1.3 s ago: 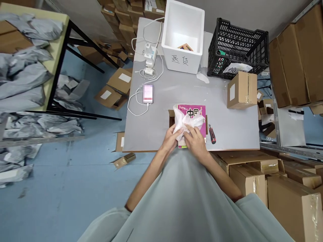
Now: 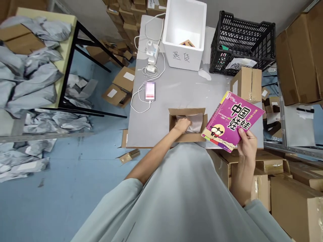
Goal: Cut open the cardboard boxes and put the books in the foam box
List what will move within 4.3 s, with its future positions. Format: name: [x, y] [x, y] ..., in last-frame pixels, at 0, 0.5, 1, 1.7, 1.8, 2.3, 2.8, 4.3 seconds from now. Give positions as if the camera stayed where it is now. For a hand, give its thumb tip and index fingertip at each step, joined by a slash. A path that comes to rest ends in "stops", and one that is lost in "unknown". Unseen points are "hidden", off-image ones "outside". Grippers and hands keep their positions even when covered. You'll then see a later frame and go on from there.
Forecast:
purple book: [233, 122] [222, 126] [212, 126] [153, 131] [155, 131] [183, 130] [194, 122] [189, 118]
white wrapping sheet: [193, 123] [189, 124] [142, 124] stops
open cardboard box: [188, 125] [188, 125] [182, 125] [135, 129] [134, 124] stops
left hand: [188, 127]/[190, 127] [185, 131]/[190, 124] [161, 127]/[162, 128] [102, 135]/[98, 130] [117, 132]/[121, 127] [167, 127]/[172, 125] [181, 121]/[182, 119] [181, 118]/[185, 117]
right hand: [239, 129]/[238, 126] [230, 129]/[229, 128] [218, 128]/[219, 127] [158, 133]/[164, 129] [160, 133]/[166, 130] [193, 134]/[193, 130] [206, 123]/[202, 119] [185, 128]/[189, 118]

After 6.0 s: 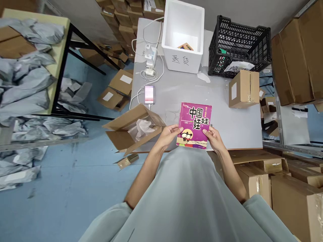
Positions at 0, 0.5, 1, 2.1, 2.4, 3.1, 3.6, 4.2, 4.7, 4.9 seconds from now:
purple book: [194, 125] [190, 117] [193, 124] [193, 120] [192, 128] [190, 135] [190, 137] [188, 127] [200, 116] [202, 118]
left hand: [185, 128]/[186, 129] [187, 125]/[184, 122] [184, 124]/[182, 119] [194, 134]/[192, 125] [182, 126]/[182, 125] [178, 131]/[179, 130] [178, 133]/[179, 132] [182, 124]/[178, 126] [210, 133]/[204, 131] [214, 137]/[211, 135]
right hand: [203, 130]/[199, 127] [192, 128]/[194, 120] [199, 127]/[195, 126] [193, 125]/[191, 125] [200, 128]/[196, 127] [198, 134]/[195, 130] [200, 136]/[197, 133] [197, 129]/[195, 128] [196, 123]/[196, 129] [209, 126]/[203, 131]

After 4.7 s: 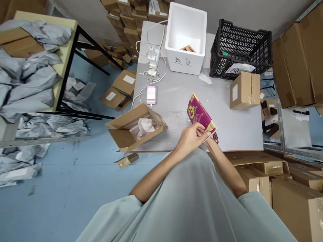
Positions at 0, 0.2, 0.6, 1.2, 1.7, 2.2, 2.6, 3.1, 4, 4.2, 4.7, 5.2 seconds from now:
purple book: [201, 116] [202, 118] [192, 121] [191, 121] [193, 113] [193, 74] [186, 39] [190, 48] stops
open cardboard box: [137, 128] [137, 128] [137, 128] [137, 128] [137, 128] [137, 128] [137, 128] [137, 128] [145, 125] [155, 121] [131, 137] [119, 148]
left hand: [210, 133]/[205, 130] [215, 137]/[211, 135] [189, 115]/[186, 116] [183, 120]/[181, 121] [186, 117]/[186, 111] [189, 75]/[184, 70] [179, 40]/[172, 36] [173, 58]/[171, 54] [117, 151]/[120, 150] [121, 142]/[127, 140] [71, 187]/[79, 179] [66, 199]/[75, 195]
right hand: [196, 123]/[197, 128] [209, 127]/[204, 131] [200, 117]/[198, 121] [196, 121]/[198, 123] [199, 117]/[199, 113] [204, 79]/[204, 75] [192, 40]/[193, 37] [189, 55]/[190, 50] [164, 122]/[166, 121] [158, 120]/[160, 121] [83, 156]/[98, 147] [60, 162]/[73, 157]

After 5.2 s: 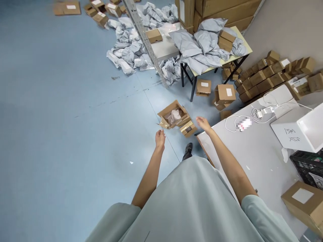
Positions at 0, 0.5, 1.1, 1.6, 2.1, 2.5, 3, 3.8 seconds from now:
left hand: [162, 129]/[162, 129] [206, 138]/[203, 138] [265, 184]/[258, 179] [294, 220]/[287, 214] outside/[279, 240] outside outside outside
right hand: [194, 117]/[193, 117] [232, 152]/[229, 151] [283, 222]/[271, 211] [299, 233]/[287, 221] outside outside outside outside

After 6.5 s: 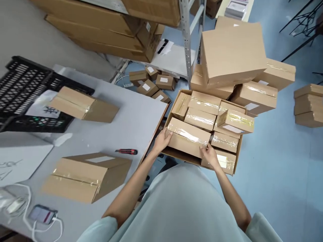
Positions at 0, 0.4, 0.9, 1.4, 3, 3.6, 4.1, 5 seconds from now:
long taped cardboard box: [188, 138] [155, 142] [97, 151] [90, 149] [103, 147] stops
small yellow-taped cardboard box: [236, 122] [236, 122] [236, 122] [236, 122] [139, 121] [120, 129] [126, 126] [126, 126]
small cardboard box with white label: [221, 161] [221, 161] [221, 161] [221, 161] [221, 161] [221, 161] [218, 161] [189, 152]
left hand: [171, 132]/[170, 127] [112, 143]/[115, 134] unknown
right hand: [201, 146]/[202, 145] [162, 163]/[165, 150] [91, 176]/[99, 163] [148, 155]/[158, 147] [126, 135]/[134, 129] [151, 152]/[157, 146] [230, 168]/[233, 165] [204, 160]/[211, 158]

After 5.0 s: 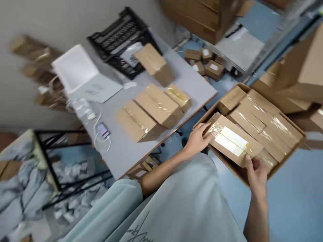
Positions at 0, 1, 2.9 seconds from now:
large taped cardboard box: [138, 122] [138, 122] [130, 126]
small yellow-taped cardboard box: [179, 97] [179, 97] [170, 96]
small cardboard box with white label: [233, 141] [78, 167] [113, 145]
left hand: [213, 134]/[213, 126] [84, 146]/[90, 147] [117, 148]/[121, 150]
right hand: [248, 155]/[250, 156] [100, 173]/[115, 164] [169, 103]/[170, 91]

